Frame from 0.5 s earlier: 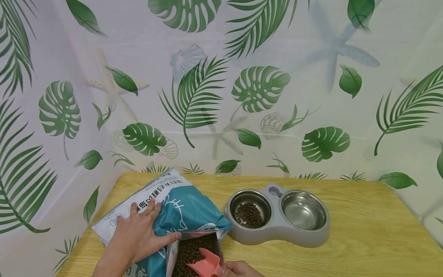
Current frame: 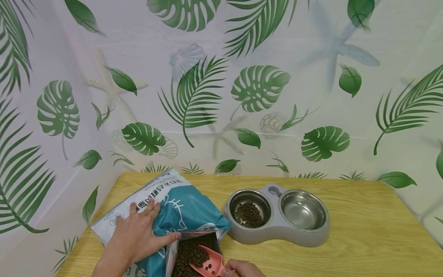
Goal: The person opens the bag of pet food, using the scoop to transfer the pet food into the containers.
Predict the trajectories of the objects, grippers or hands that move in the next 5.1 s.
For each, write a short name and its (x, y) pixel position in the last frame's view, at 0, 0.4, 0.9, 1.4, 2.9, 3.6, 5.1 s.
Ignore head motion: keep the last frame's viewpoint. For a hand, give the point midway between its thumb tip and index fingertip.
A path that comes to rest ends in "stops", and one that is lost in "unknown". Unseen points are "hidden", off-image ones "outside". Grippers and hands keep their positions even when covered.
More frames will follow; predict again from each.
pink plastic scoop: (209, 263) (211, 262) (210, 248) (242, 216) (240, 228) (219, 262) hidden

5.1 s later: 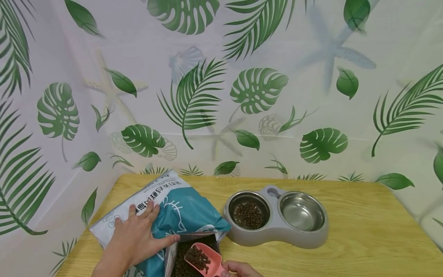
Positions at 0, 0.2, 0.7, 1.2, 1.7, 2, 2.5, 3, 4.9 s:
pink plastic scoop: hidden (203, 257) (225, 228) (256, 209) (261, 208) (256, 210) (261, 206) (225, 258) (205, 261)

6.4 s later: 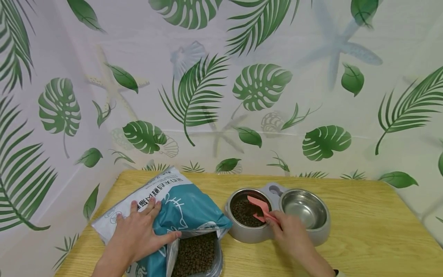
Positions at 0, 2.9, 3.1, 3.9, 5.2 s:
pink plastic scoop: (261, 208) hidden (210, 261) (250, 211) (259, 206)

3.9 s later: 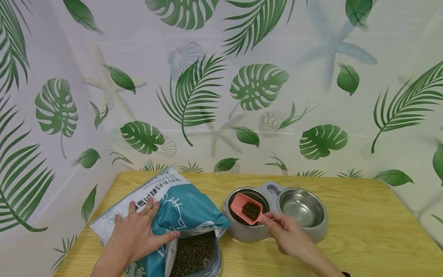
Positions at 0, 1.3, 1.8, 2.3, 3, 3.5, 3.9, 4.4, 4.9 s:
pink plastic scoop: (248, 210) (257, 205) (220, 260) (206, 268) (203, 261) (207, 257) (212, 243) (247, 212) (261, 208)
right hand: (263, 214) (268, 209) (246, 253) (226, 258) (222, 257) (232, 256) (238, 249) (264, 216) (272, 210)

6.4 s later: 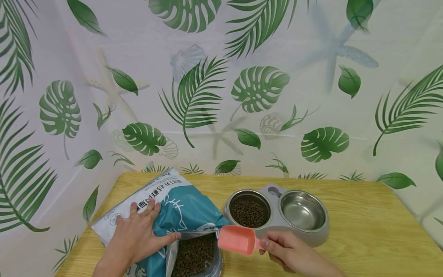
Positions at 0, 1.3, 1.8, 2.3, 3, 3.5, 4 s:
pink plastic scoop: (238, 240) hidden hidden (205, 254) (232, 223) (255, 212) (263, 203)

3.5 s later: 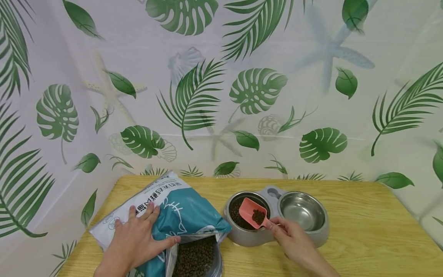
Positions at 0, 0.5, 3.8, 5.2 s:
pink plastic scoop: (255, 214) (263, 205) hidden (303, 211)

